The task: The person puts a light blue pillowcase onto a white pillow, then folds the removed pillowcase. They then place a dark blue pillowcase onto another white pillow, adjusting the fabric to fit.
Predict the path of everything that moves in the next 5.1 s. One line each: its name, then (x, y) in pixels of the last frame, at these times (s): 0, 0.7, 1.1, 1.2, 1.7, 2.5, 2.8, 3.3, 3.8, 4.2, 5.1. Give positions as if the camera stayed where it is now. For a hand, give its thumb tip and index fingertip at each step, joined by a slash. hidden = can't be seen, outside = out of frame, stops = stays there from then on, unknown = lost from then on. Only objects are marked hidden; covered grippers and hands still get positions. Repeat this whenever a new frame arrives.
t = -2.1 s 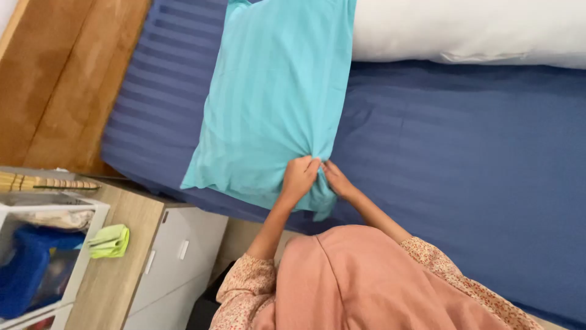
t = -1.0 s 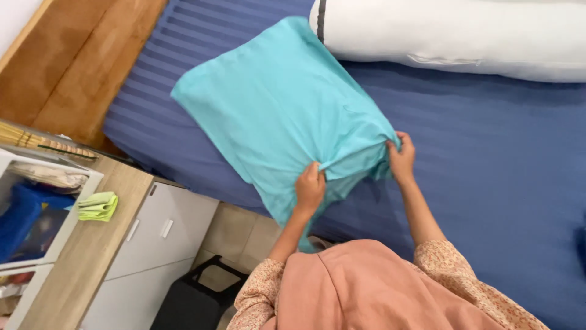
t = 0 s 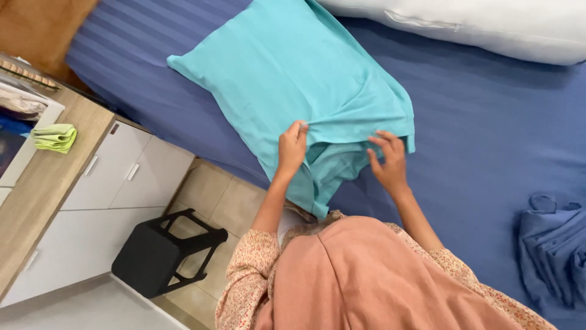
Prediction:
light blue pillowcase: (298, 96) (291, 100) (277, 79) (276, 88) (275, 90) (278, 84) (279, 83) (287, 94) (285, 89) (281, 83) (280, 88)
white rectangular pillow: hidden hidden hidden hidden hidden (255, 136) (255, 136) (267, 138) (265, 133) (277, 128) (318, 139)
left hand: (307, 124)/(306, 126) (287, 146)/(262, 132) (255, 117)/(241, 103) (265, 145)/(244, 127) (267, 158)/(271, 157) (238, 145)/(253, 122) (235, 139)/(250, 119) (274, 151)/(285, 138) (281, 131)/(278, 122) (280, 112)/(275, 115) (325, 140)/(331, 126)
right hand: (369, 150)/(372, 137) (372, 129)/(379, 102) (359, 114)/(363, 95) (367, 108)/(366, 96) (367, 116)/(360, 102) (286, 161)/(274, 149) (316, 172)/(302, 165) (287, 182)/(281, 165) (285, 195)/(275, 177) (297, 191)/(285, 166) (348, 138)/(354, 128)

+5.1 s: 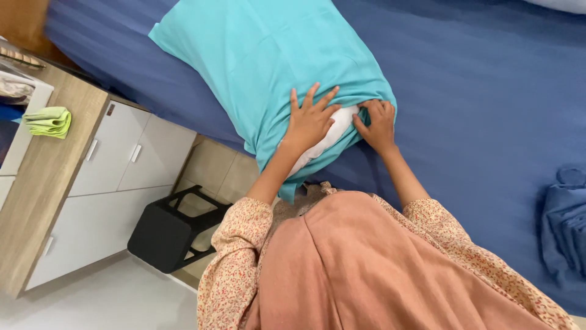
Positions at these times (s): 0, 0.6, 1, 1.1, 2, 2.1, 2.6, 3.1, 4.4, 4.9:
light blue pillowcase: (279, 66) (281, 64) (279, 60) (278, 58) (282, 62) (281, 64) (285, 66) (280, 75) (297, 70) (304, 71)
white rectangular pillow: (330, 133) (346, 129) (355, 128) (357, 129) (365, 142) (374, 140) (340, 142) (347, 138) (379, 133) (382, 123)
left hand: (331, 121)/(337, 106) (346, 106)/(357, 98) (360, 110)/(363, 103) (358, 108)/(357, 107) (340, 134)/(337, 130) (350, 135)/(347, 131) (376, 137)/(375, 133) (364, 153)/(364, 143) (318, 160)/(317, 138) (319, 175)/(307, 159)
right hand: (355, 117)/(361, 107) (359, 110)/(380, 85) (380, 111)/(380, 88) (382, 114)/(382, 90) (406, 122)/(399, 111) (404, 114)/(397, 109) (395, 82)/(393, 88) (378, 68)/(382, 66) (416, 129)/(430, 128) (351, 158)/(361, 162)

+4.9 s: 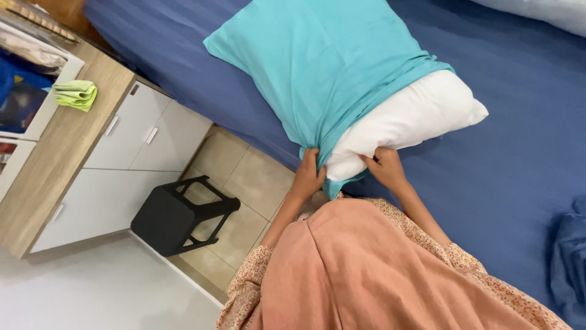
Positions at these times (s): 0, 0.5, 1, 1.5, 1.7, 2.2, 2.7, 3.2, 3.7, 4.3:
light blue pillowcase: (325, 62) (327, 47) (318, 50) (332, 58) (340, 63) (338, 61) (346, 56) (329, 65) (323, 55) (317, 52)
white rectangular pillow: (398, 117) (393, 109) (384, 118) (404, 125) (407, 136) (406, 139) (401, 136) (404, 146) (408, 133) (403, 129)
left hand: (326, 168)/(317, 151) (290, 108)/(294, 98) (313, 126)/(301, 101) (309, 137)/(312, 122) (327, 152)/(323, 136) (406, 113)/(397, 91) (405, 96)/(392, 74) (427, 68)/(422, 64) (420, 44)/(416, 40) (403, 46)/(402, 33)
right hand: (360, 155)/(370, 161) (397, 147)/(396, 153) (379, 152)/(380, 154) (432, 165)/(434, 162) (425, 177)/(429, 171) (449, 68)/(470, 58) (441, 88)/(459, 93) (427, 110)/(443, 112) (434, 118)/(446, 119) (444, 121)/(463, 132)

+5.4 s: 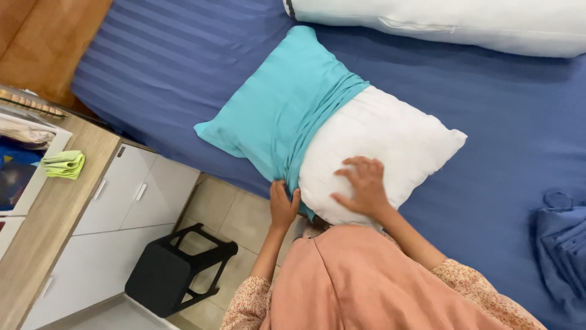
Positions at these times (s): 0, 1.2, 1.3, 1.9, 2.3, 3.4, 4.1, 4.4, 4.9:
light blue pillowcase: (282, 110) (279, 126) (274, 129) (273, 113) (266, 116) (271, 108) (276, 104) (276, 104) (271, 131)
white rectangular pillow: (368, 148) (367, 161) (369, 162) (355, 162) (354, 164) (365, 154) (354, 154) (351, 157) (367, 160)
left hand: (298, 189)/(286, 182) (285, 193)/(266, 177) (298, 196)/(275, 176) (279, 170)/(268, 147) (326, 121)/(309, 101) (332, 72)/(335, 71) (284, 142)/(283, 122) (267, 131)/(260, 111) (298, 211)/(266, 195)
right hand: (333, 194)/(338, 173) (367, 191)/(355, 186) (356, 193)/(343, 189) (361, 199)/(351, 196) (359, 119)/(358, 113) (361, 118)/(376, 127) (370, 116)/(387, 130) (380, 112)/(399, 127) (328, 178)/(327, 174)

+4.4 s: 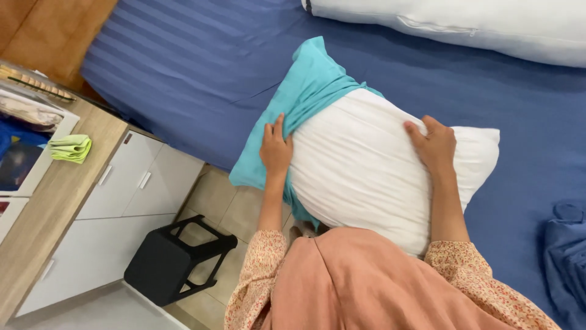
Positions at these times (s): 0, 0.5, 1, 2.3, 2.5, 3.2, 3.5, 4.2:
light blue pillowcase: (298, 105) (289, 132) (285, 133) (285, 122) (288, 121) (302, 133) (303, 134) (307, 125)
white rectangular pillow: (371, 165) (385, 168) (382, 171) (357, 177) (364, 179) (405, 158) (406, 159) (403, 163)
left hand: (285, 132)/(281, 112) (310, 215)/(279, 196) (302, 193)/(284, 179) (267, 171)/(252, 156) (258, 179)/(252, 168) (313, 212)/(288, 200) (297, 204)/(275, 182) (283, 197)/(279, 174)
right hand: (405, 122)/(424, 139) (348, 186)/(348, 182) (339, 204)/(327, 188) (378, 131)/(389, 128) (390, 109)/(399, 111) (315, 207)/(311, 191) (318, 201)/(316, 200) (331, 205)/(333, 203)

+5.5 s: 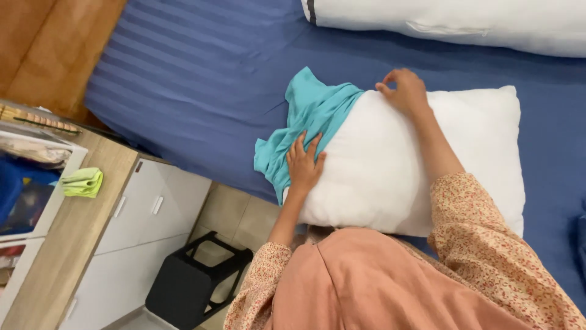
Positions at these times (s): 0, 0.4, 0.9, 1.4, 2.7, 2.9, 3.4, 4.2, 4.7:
light blue pillowcase: (302, 124) (291, 116) (292, 110) (271, 123) (275, 122) (275, 122) (275, 122) (319, 105) (310, 126)
white rectangular pillow: (403, 163) (399, 164) (397, 156) (382, 144) (392, 137) (380, 108) outside outside outside
left hand: (326, 152)/(319, 134) (341, 120)/(335, 94) (333, 82)/(334, 77) (286, 60)/(285, 58) (303, 135)/(296, 126) (282, 80)/(277, 75) outside (300, 106)/(299, 97) (303, 122)/(303, 113)
right hand: (376, 87)/(386, 84) (348, 113)/(364, 110) (352, 109)/(363, 113) (353, 106)/(365, 117) (470, 208)/(469, 196) (456, 179)/(475, 162) (381, 7)/outside (343, 70)/(346, 61) (342, 134)/(352, 121)

